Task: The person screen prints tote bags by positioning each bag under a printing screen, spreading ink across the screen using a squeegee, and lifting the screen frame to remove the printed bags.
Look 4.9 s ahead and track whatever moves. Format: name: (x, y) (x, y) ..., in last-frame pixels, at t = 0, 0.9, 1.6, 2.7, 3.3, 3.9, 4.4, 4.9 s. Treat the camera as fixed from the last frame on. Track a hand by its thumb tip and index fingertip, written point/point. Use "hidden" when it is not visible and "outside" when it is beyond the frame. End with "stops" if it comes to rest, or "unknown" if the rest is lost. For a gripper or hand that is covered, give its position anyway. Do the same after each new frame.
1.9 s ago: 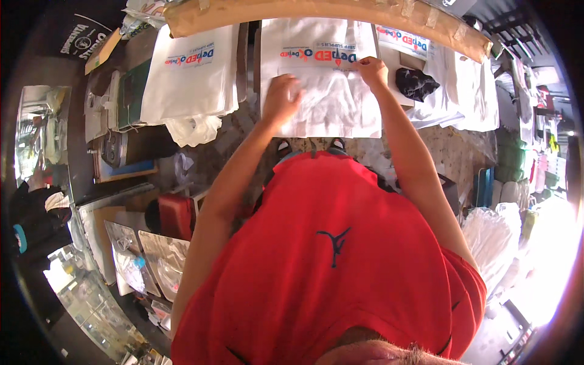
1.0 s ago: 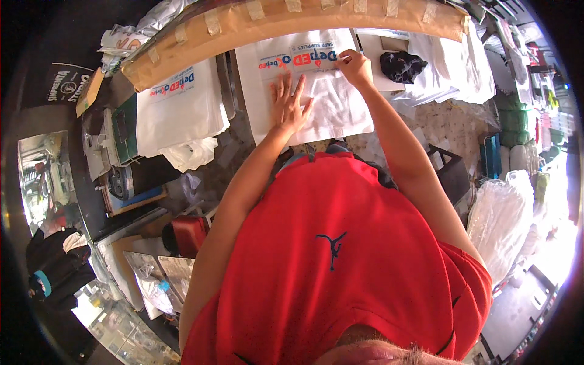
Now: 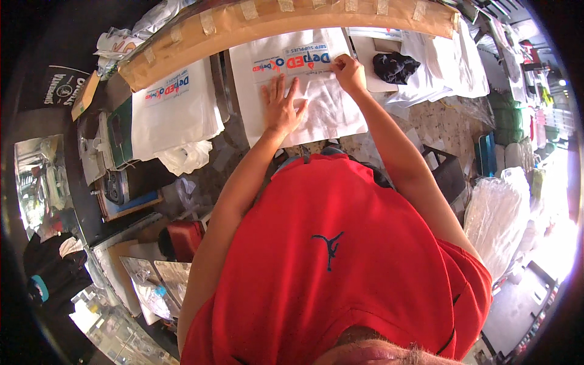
left hand: (305, 102)/(296, 79) (307, 101)/(298, 78) (305, 101)/(298, 79) (309, 105)/(297, 77) (308, 104)/(298, 77) (306, 100)/(299, 74) (307, 89)/(301, 71) (310, 75)/(309, 55)
right hand: (332, 65)/(336, 61) (311, 95)/(316, 70) (306, 92)/(311, 66) (302, 90)/(303, 66) (302, 91)/(303, 67) (301, 90)/(303, 67) (339, 136)/(337, 119) outside

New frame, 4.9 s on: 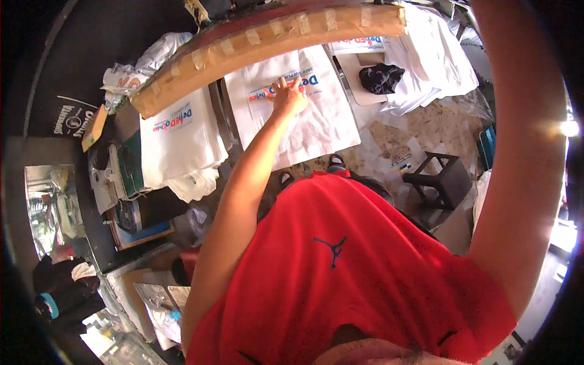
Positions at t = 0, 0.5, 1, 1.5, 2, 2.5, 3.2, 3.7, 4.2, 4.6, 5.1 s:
red heat press top with handle: (269, 27) (267, 32) (275, 74) (280, 87) (279, 91) (279, 89) (276, 92) (276, 90) (278, 85) (291, 88) (285, 93)
black cloth wad: (381, 78) (381, 78) (381, 78) (381, 78) (381, 78) (381, 78) (381, 78) (381, 78) (381, 78) (385, 77) (369, 83)
left hand: (301, 98)/(298, 79) (291, 114)/(292, 97) (224, 242)/(255, 218) (312, 140)/(297, 105) (311, 130)/(296, 101) (172, 168)/(174, 173) (179, 157)/(187, 159) (184, 142)/(189, 141) (306, 111)/(300, 110) (295, 114)/(293, 114) (293, 116)/(291, 116)
right hand: outside outside (275, 134)/(297, 116) (302, 147)/(295, 130) (299, 128)/(293, 116) (298, 121)/(296, 117) (302, 121)/(299, 117) (299, 119)/(297, 116) (305, 124)/(302, 118) (369, 87)/(375, 81) (365, 94)/(361, 88)

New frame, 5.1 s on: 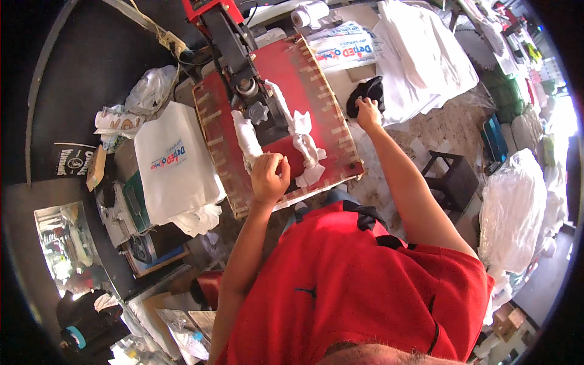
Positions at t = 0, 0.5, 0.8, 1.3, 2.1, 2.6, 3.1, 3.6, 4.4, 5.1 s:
red heat press top with handle: (276, 126) (272, 122) (272, 122) (272, 122) (272, 122) (272, 122) (268, 117) (271, 122) (267, 147) (235, 115)
black cloth wad: (365, 97) (372, 116) (315, 158) (302, 154) (318, 157) (290, 144) (283, 180) (269, 175) (263, 196) (368, 185)
left hand: (285, 158)/(282, 159) (331, 163)/(330, 142) (328, 161)/(321, 145) (302, 153)/(296, 137) (291, 146)/(301, 141) (273, 129)/(256, 123) (262, 89)/(237, 97) (240, 98)/(245, 99) (229, 96)/(235, 103) (303, 217)/(300, 212)
right hand: (361, 110)/(357, 103) (394, 118)/(380, 111) (323, 153)/(323, 150) (306, 178)/(318, 130) (312, 169)/(313, 134) (278, 163)/(287, 125) (286, 187)/(279, 160) (267, 188)/(266, 156) (271, 209)/(260, 157) (375, 199)/(354, 184)

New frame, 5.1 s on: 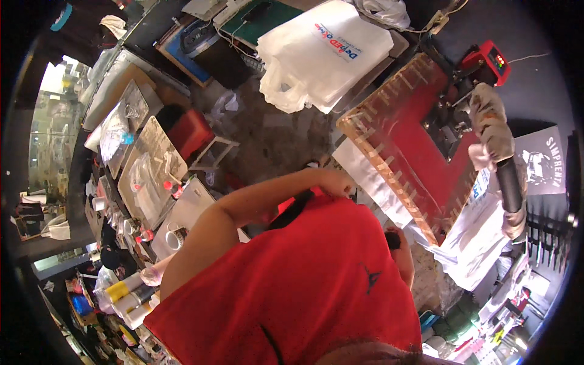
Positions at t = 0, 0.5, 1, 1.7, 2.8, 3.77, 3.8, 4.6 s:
black cloth wad: (392, 241) (381, 219) (387, 164) (397, 119) hidden (414, 156) (415, 155) (382, 121)
left hand: (343, 200)/(342, 194) (367, 180)/(383, 164) (363, 184)/(377, 167) (362, 188)/(379, 168) (354, 180)/(370, 155) (355, 167)/(368, 144) (356, 167)/(368, 144) (356, 161)/(365, 139)
right hand: (384, 253)/(387, 229) (381, 227)/(383, 209) (387, 165)/(399, 157) (399, 118)/(405, 114) (410, 147)/(415, 145) (408, 156)/(419, 145) (411, 153)/(420, 144) (376, 126)/(383, 110)

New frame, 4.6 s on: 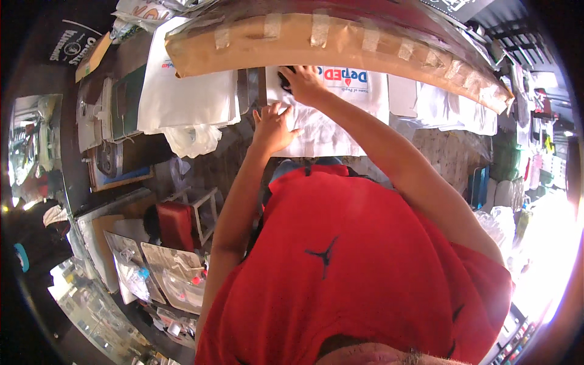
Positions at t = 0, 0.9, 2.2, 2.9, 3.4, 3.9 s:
white tote bag with DepED logo: (327, 102) (327, 102) (327, 102) (327, 102) (319, 95) (203, 82)
clear logo transfer film: (330, 78) (330, 78) (363, 75) hidden hidden hidden
black cloth wad: (287, 79) (285, 67) (387, 66) (397, 148) (403, 85) (403, 85)
left hand: (299, 131)/(290, 106) (294, 117)/(282, 100) (258, 129)/(256, 129) (294, 152)/(292, 145) (297, 123)/(295, 124) (160, 112)/(169, 124)
right hand: (290, 86)/(281, 67) (286, 74)/(277, 59) (380, 67)/(384, 64) (394, 150)/(398, 141) (378, 114)/(383, 123) (264, 100)/(269, 102)

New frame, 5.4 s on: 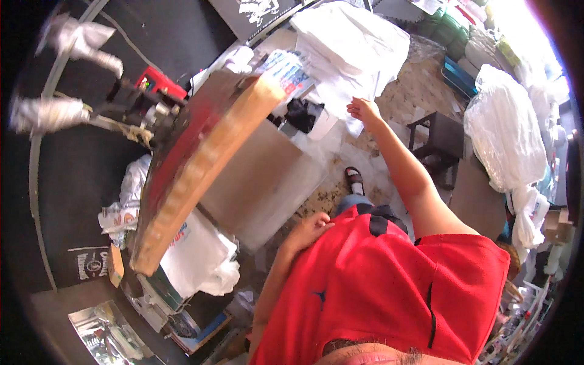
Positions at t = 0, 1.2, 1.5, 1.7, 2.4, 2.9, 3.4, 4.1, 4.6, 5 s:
bundle of blank white tote bags: (351, 41) (391, 23) (403, 18) (399, 33) (376, 25) (405, 16) stops
blank white tote bag: hidden hidden hidden hidden (351, 63) (351, 66) (358, 58) (360, 58) (356, 70) (351, 77)
left hand: (331, 225)/(326, 219) (313, 205)/(314, 210) (319, 209)/(323, 214) (316, 200)/(321, 206) (363, 135)/(362, 135) (361, 93)/(356, 83) (363, 80)/(360, 76) (374, 88)/(371, 87) (356, 104)/(351, 114) (343, 100)/(341, 103)

